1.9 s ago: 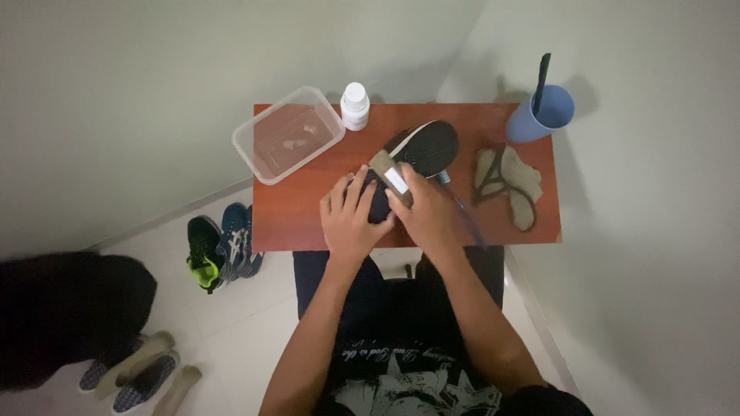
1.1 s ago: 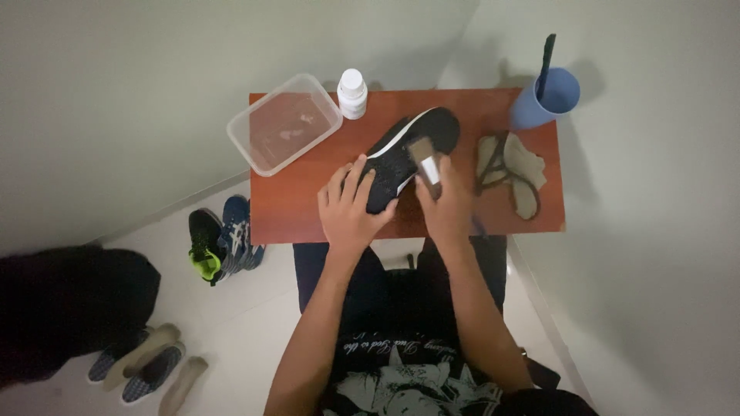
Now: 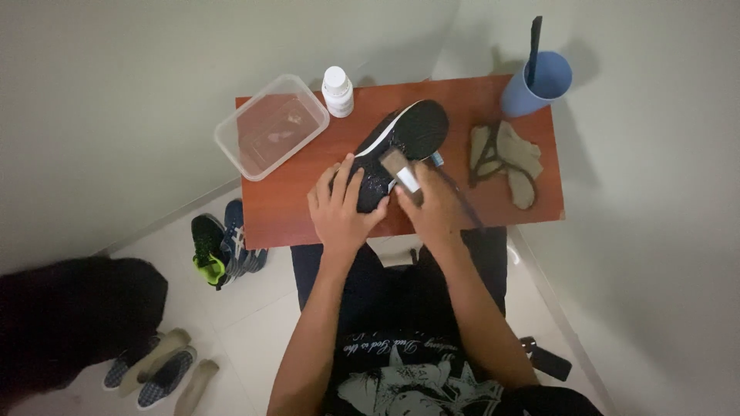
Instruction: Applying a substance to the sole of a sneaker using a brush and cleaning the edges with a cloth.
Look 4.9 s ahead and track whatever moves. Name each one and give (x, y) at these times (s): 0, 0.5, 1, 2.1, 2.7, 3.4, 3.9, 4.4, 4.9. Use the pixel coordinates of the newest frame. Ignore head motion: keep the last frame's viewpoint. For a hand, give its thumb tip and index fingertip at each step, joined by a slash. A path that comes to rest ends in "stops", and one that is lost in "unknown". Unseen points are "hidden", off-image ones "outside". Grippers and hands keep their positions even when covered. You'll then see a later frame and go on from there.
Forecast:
wooden shoe brush with white label: (405, 178) (436, 163) (433, 165) (404, 161) (415, 169) (445, 169) (446, 172) (438, 174) (438, 176)
right hand: (393, 192)/(410, 166) (421, 172)/(444, 153) (419, 173)/(449, 154) (365, 164)/(406, 141) (378, 169)/(415, 149) (406, 166)/(450, 155) (403, 168)/(447, 158) (399, 168)/(442, 160) (400, 168)/(442, 161)

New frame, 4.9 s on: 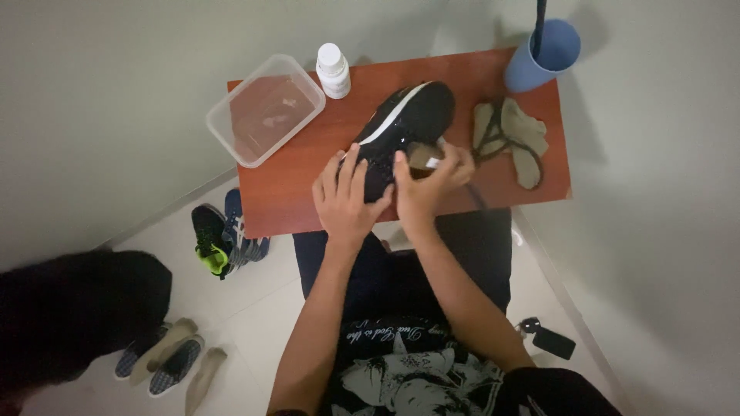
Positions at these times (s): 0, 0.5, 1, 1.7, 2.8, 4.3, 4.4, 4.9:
wooden shoe brush with white label: (439, 159) (441, 162) (414, 134) (392, 135) (424, 113) (430, 133) (421, 141) (406, 144)
right hand: (400, 153)/(443, 144) (404, 158)/(448, 149) (387, 169)/(389, 133) (387, 174)/(372, 142) (396, 144)/(405, 105) (392, 140)/(422, 113) (385, 149)/(409, 122) (374, 162)/(397, 130)

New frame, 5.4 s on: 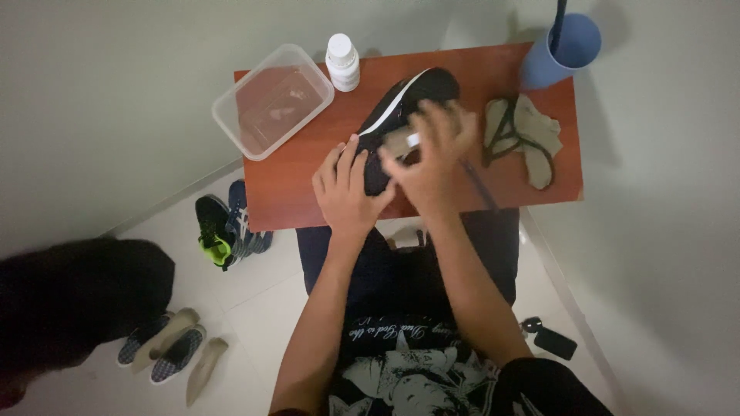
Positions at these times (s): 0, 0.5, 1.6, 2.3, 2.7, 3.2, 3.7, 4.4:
wooden shoe brush with white label: (420, 135) (439, 129) (427, 135) (433, 134) (434, 133) (412, 145) (407, 154) (406, 142)
right hand: (384, 150)/(410, 118) (397, 136)/(431, 111) (388, 149)/(417, 122) (392, 145)/(424, 119) (394, 143)/(425, 116) (378, 161)/(400, 131) (372, 171)/(395, 142) (375, 162)/(396, 131)

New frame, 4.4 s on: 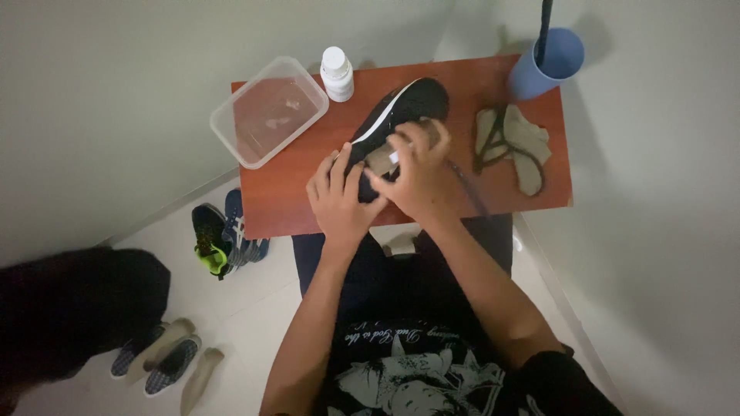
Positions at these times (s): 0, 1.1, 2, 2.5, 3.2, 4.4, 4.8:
wooden shoe brush with white label: (399, 150) (432, 128) (408, 161) (402, 153) (403, 149) (395, 159) (437, 136)
right hand: (370, 170)/(389, 139) (393, 138)/(424, 112) (382, 186)/(394, 154) (378, 176)/(391, 144) (377, 170)/(393, 139) (375, 182)/(385, 148) (400, 144)/(430, 117)

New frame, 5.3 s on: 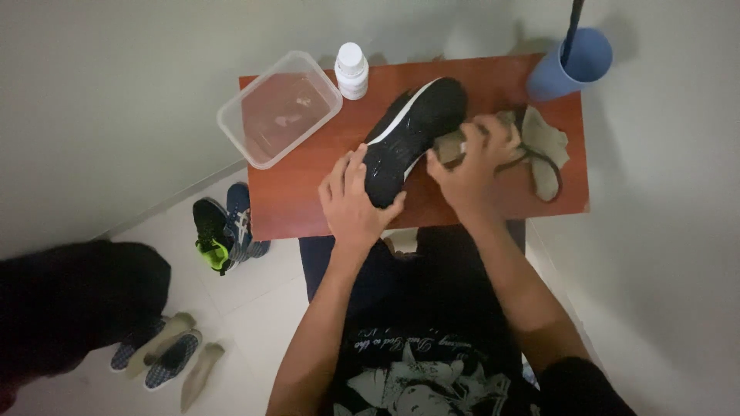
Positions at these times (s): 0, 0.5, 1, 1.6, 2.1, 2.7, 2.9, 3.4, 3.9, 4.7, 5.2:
wooden shoe brush with white label: (468, 141) (428, 139) (397, 143) (421, 130) (407, 164) (438, 158) (455, 145) (449, 133) (404, 152) (430, 138) (452, 139)
right hand: (426, 148)/(463, 125) (395, 153)/(420, 123) (378, 174)/(381, 133) (386, 151)/(411, 119) (382, 187)/(394, 159) (402, 167)/(426, 144) (416, 155)/(445, 129) (411, 142)/(441, 117) (382, 178)/(386, 146) (393, 160)/(421, 124) (414, 147)/(443, 119)

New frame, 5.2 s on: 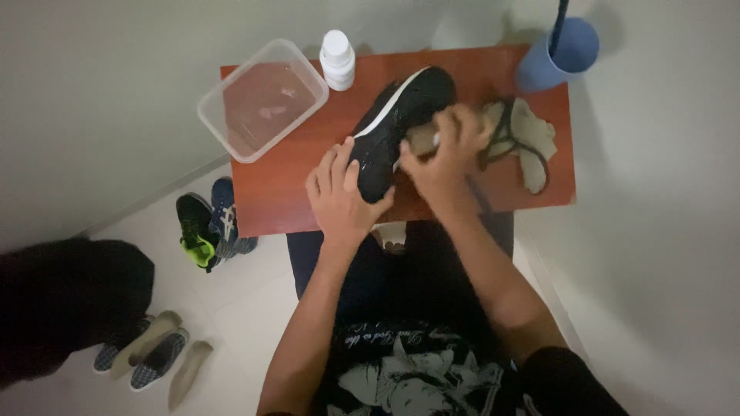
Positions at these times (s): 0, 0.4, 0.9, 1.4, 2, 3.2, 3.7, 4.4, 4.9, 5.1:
wooden shoe brush with white label: (444, 134) (426, 126) (385, 140) (401, 133) (432, 158) (435, 123) (406, 138) (408, 136) (372, 169) (415, 136)
left hand: (389, 183)/(356, 162) (390, 184)/(357, 159) (387, 180)/(353, 164) (388, 184)/(355, 166) (391, 184)/(359, 163) (387, 182)/(360, 161) (389, 181)/(359, 163) (390, 180)/(352, 164) (379, 177)/(340, 167) (385, 179)/(341, 164)
right hand: (405, 142)/(435, 114) (389, 134)/(421, 103) (355, 163)/(363, 125) (378, 161)/(386, 120) (393, 183)/(420, 141) (428, 139)/(451, 104) (400, 152)/(414, 124) (397, 151)/(418, 125) (370, 184)/(378, 156) (405, 151)/(425, 126)

